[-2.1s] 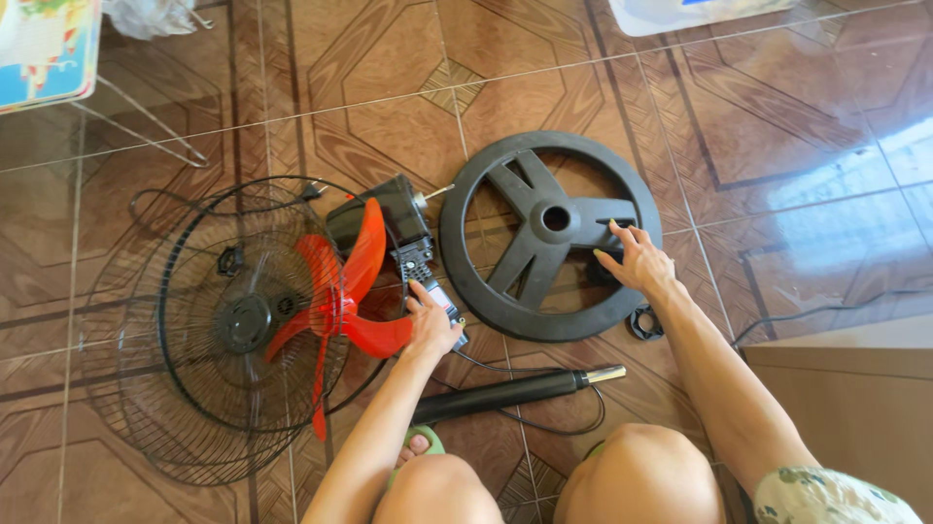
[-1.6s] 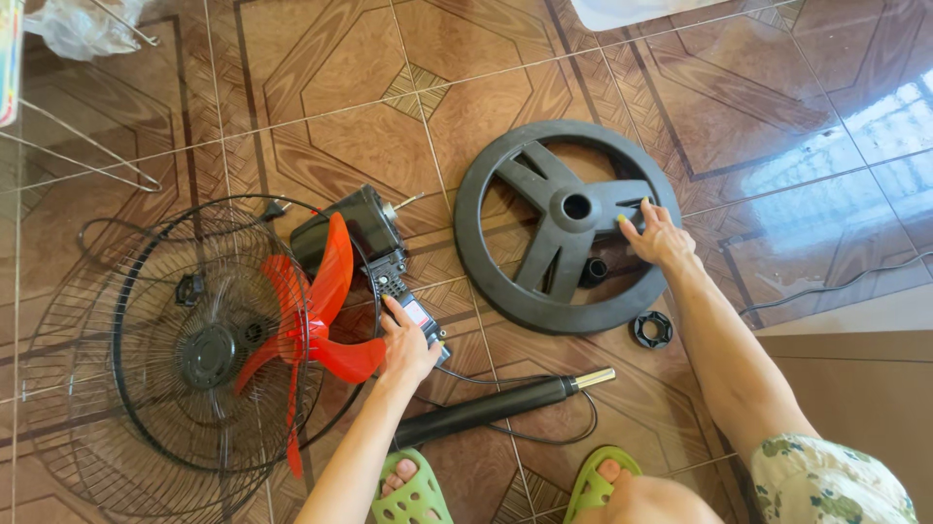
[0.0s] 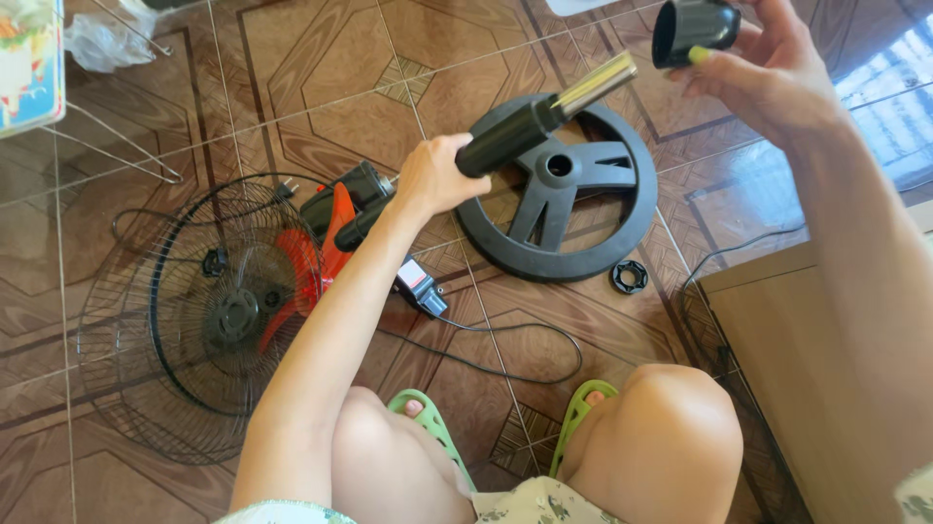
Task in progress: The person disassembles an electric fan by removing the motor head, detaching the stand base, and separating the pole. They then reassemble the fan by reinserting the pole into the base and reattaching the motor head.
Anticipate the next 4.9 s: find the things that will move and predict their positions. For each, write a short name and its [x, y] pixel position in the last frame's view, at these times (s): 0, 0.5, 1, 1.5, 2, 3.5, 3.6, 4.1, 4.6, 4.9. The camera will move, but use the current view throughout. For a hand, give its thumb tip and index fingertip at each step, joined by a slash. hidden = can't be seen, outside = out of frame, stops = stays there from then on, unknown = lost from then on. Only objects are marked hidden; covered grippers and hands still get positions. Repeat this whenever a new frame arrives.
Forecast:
black fan pole with chrome tip: [488, 150] [471, 175] [493, 173] [501, 174] [495, 174] [506, 196] [503, 194] [497, 183] stops
black plastic locking collar: [694, 32] [602, 101] [607, 113] [600, 148] [594, 153] [603, 186] [606, 186] [607, 197] [616, 181] [610, 189]
left hand: [487, 181]/[478, 162] [471, 193]/[463, 175] [495, 192]/[490, 174] [500, 189]/[501, 167] [507, 188]/[505, 170] [507, 209]/[518, 179] [509, 208]/[518, 184] [511, 198]/[517, 187] stops
right hand: [700, 69]/[711, 12] [612, 130]/[601, 72] [626, 143]/[612, 96] [611, 157]/[616, 129] [593, 187]/[597, 128] [593, 219]/[586, 155] [592, 212]/[588, 160] [585, 234]/[591, 191] [601, 205]/[595, 161] [599, 220]/[596, 191]

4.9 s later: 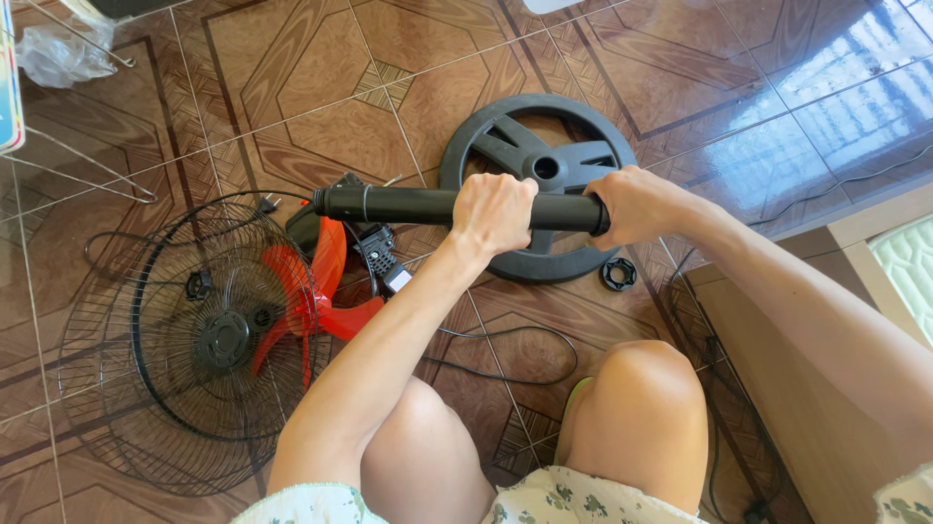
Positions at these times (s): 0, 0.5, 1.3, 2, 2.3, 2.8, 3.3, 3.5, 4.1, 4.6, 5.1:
black fan pole with chrome tip: [499, 208] [517, 217] [502, 206] [501, 188] [521, 195] [528, 195] [512, 190] [505, 187] [584, 118] [621, 69] [585, 69]
black plastic locking collar: [609, 214] [614, 200] [616, 200] [611, 164] [640, 190] [621, 180] [618, 171] [614, 171] [633, 76] [648, 23] [601, 31]
left hand: [513, 219]/[518, 207] [527, 241]/[524, 217] [522, 212]/[525, 200] [520, 187]/[515, 172] [530, 190]/[530, 182] [531, 205]/[529, 194] [523, 190]/[516, 178] [517, 183]/[514, 173] [585, 149]/[560, 133] [496, 180]/[480, 153] [488, 186]/[484, 166]
right hand: [598, 242]/[593, 212] [608, 194]/[596, 175] [606, 233]/[604, 197] [614, 200]/[612, 168] [626, 232]/[628, 226] [620, 181]/[612, 160] [620, 204]/[624, 176] [610, 212]/[614, 196] [657, 118]/[737, 48] [606, 25]/outside [565, 37]/[598, 9]

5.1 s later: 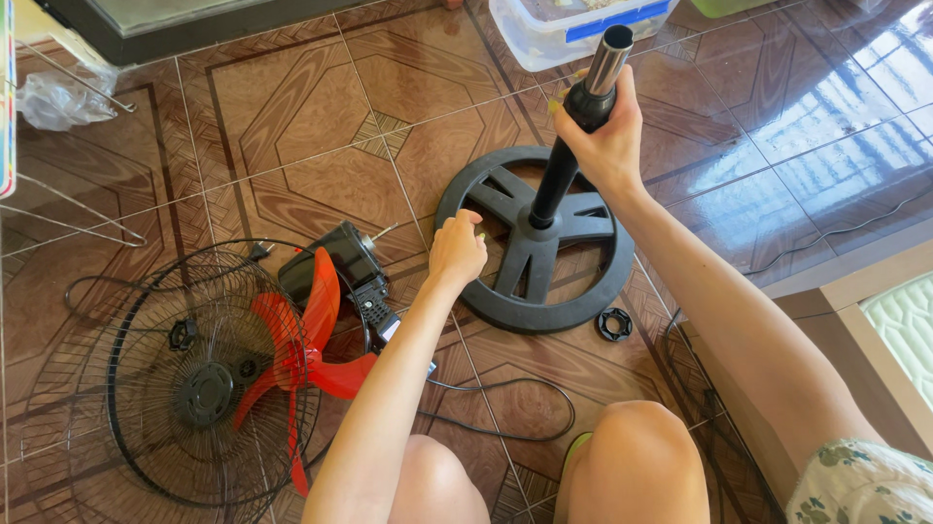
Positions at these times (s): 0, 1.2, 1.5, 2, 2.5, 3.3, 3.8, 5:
black fan pole with chrome tip: [574, 138] [564, 131] [559, 126] [566, 105] [572, 121] [562, 129] [564, 120] [574, 116]
black plastic locking collar: [589, 105] [583, 105] [575, 108] [589, 77] [595, 100] [582, 112] [583, 102] [590, 100]
left hand: [479, 238]/[475, 218] [518, 236]/[495, 222] [522, 244]/[502, 224] [523, 248]/[502, 229] [529, 245]/[503, 227] stops
right hand: [555, 109]/[586, 85] [553, 120]/[574, 81] [543, 113]/[567, 78] [558, 105]/[578, 81] [560, 102]/[587, 70] [555, 111]/[581, 79] [554, 105]/[577, 73] [546, 123]/[553, 121]

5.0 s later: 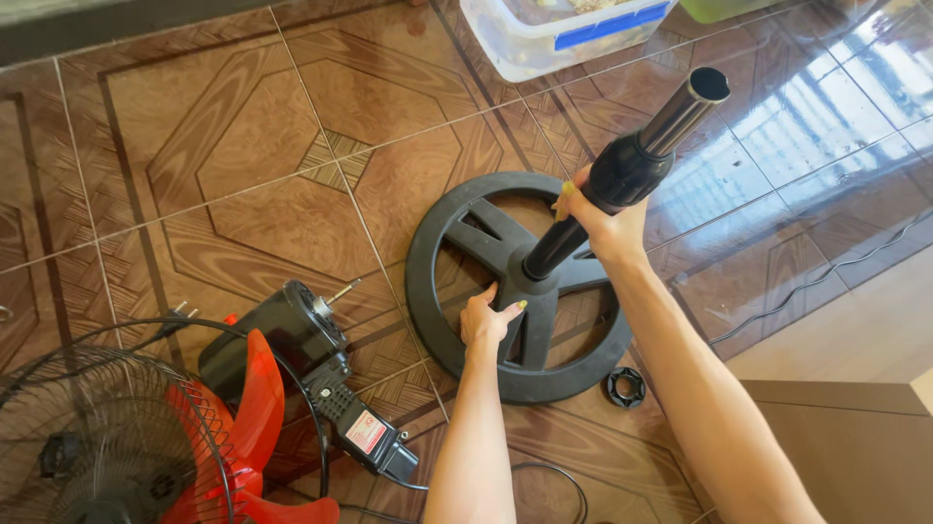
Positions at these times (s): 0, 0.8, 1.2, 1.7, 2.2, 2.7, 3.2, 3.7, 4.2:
round black fan base: [522, 285] [522, 285] [522, 285] [521, 281] [466, 162] [448, 226] [457, 252] [484, 265] [494, 307]
black fan pole with chrome tip: [609, 189] [613, 198] [618, 204] [620, 186] [771, 286] [625, 402] [626, 376] [620, 397] [623, 403]
black plastic locking collar: [630, 169] [638, 178] [645, 182] [649, 159] outside [698, 473] [699, 422] [695, 442] [694, 438]
left hand: [525, 307]/[496, 283] [527, 305]/[498, 281] [528, 306]/[496, 287] [518, 299]/[493, 299] [508, 127]/[477, 90] [526, 217]/[463, 210] [504, 362]/[491, 309] [521, 449]/[540, 415] [536, 507]/[556, 451]
right hand: [567, 191]/[576, 190] [567, 199]/[586, 190] [643, 240]/[740, 149] [585, 229]/[580, 197] [729, 268]/[744, 255] [589, 373]/[607, 360] [589, 354]/[606, 343] [586, 383]/[598, 363] [593, 387]/[602, 367]

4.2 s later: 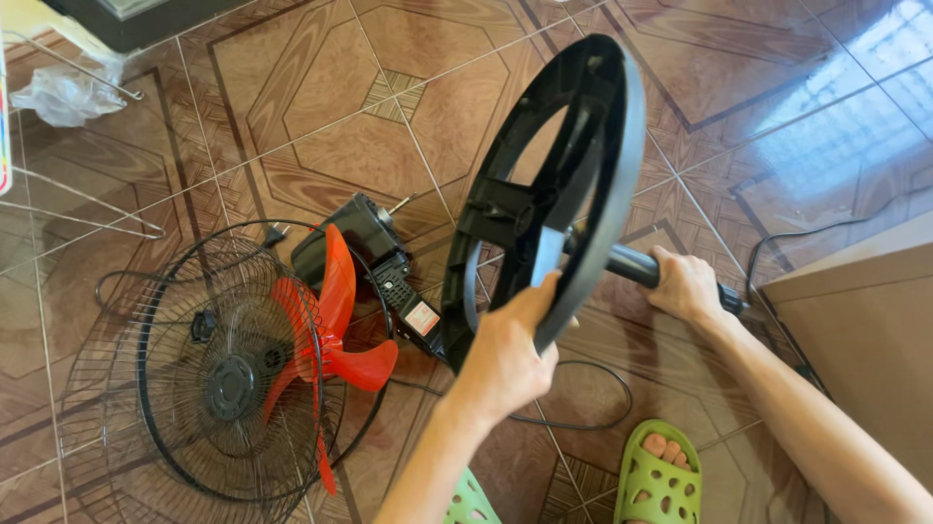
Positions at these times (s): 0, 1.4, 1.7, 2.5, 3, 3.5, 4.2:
round black fan base: [542, 211] [544, 209] [494, 173] [497, 201] [479, 116] [502, 159] [576, 213]
black fan pole with chrome tip: [656, 274] [663, 264] [670, 225] [642, 233] [668, 232] [619, 278] [633, 321]
black plastic locking collar: [726, 300] [728, 291] [756, 235] [722, 245] [769, 267] [729, 316] [677, 379]
left hand: [553, 324]/[567, 274] [514, 333]/[518, 280] [485, 311]/[492, 298] [486, 350]/[488, 307] [466, 102]/[399, 71] [522, 160]/[454, 166] [492, 351]/[454, 327]
right hand: [640, 280]/[650, 262] [670, 298]/[668, 280] [642, 234]/[650, 198] [647, 272]/[649, 264] [642, 241]/[651, 211] [620, 293]/[636, 277] [629, 342]/[628, 327]

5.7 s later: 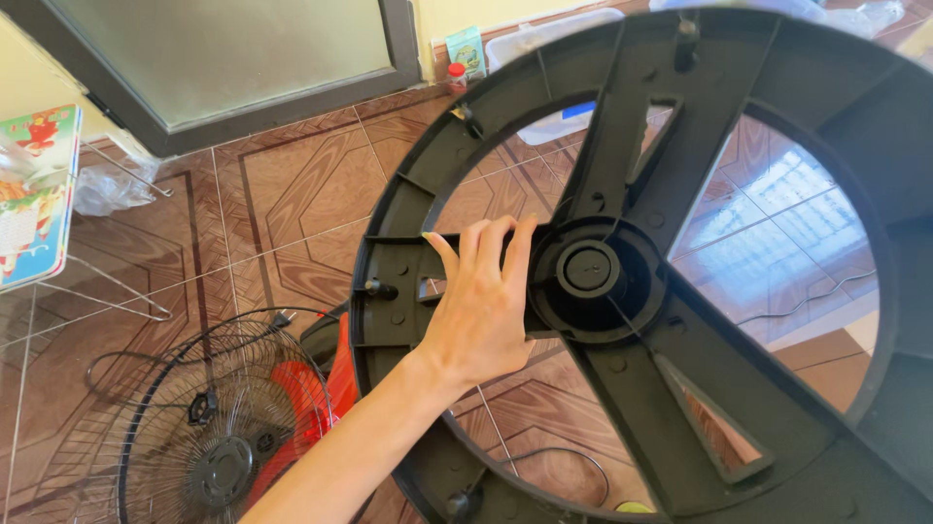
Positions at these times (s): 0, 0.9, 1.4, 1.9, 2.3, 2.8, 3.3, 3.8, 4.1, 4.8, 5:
round black fan base: [620, 272] [501, 242] [523, 301] stops
black fan pole with chrome tip: [588, 269] [705, 276] [654, 183] [591, 209] [576, 216] [570, 203] [571, 203] [574, 208] [556, 215] [568, 217] [570, 220]
black plastic locking collar: hidden [799, 288] [716, 130] [605, 187] [589, 200] [581, 191] [587, 185] [581, 191] [563, 200] [579, 202] [580, 204]
left hand: [523, 330]/[528, 225] [461, 186]/[471, 189] [452, 284]/[436, 297] [475, 336]/[436, 348] [533, 324]/[489, 271] [572, 281]/[537, 235] [589, 213]/[572, 206] [586, 253]/[586, 237] [589, 231]/[552, 220] [587, 236]/[572, 223] [590, 243]/[578, 228]
right hand: [606, 297]/[623, 274] [616, 267]/[621, 258] [585, 236]/[585, 226] [546, 262]/[547, 250] [534, 267]/[530, 250] [598, 211]/[615, 148] [571, 177]/[576, 188] [570, 163]/[571, 179] [557, 184]/[551, 178] [571, 158]/[579, 195] [578, 157]/[578, 189]

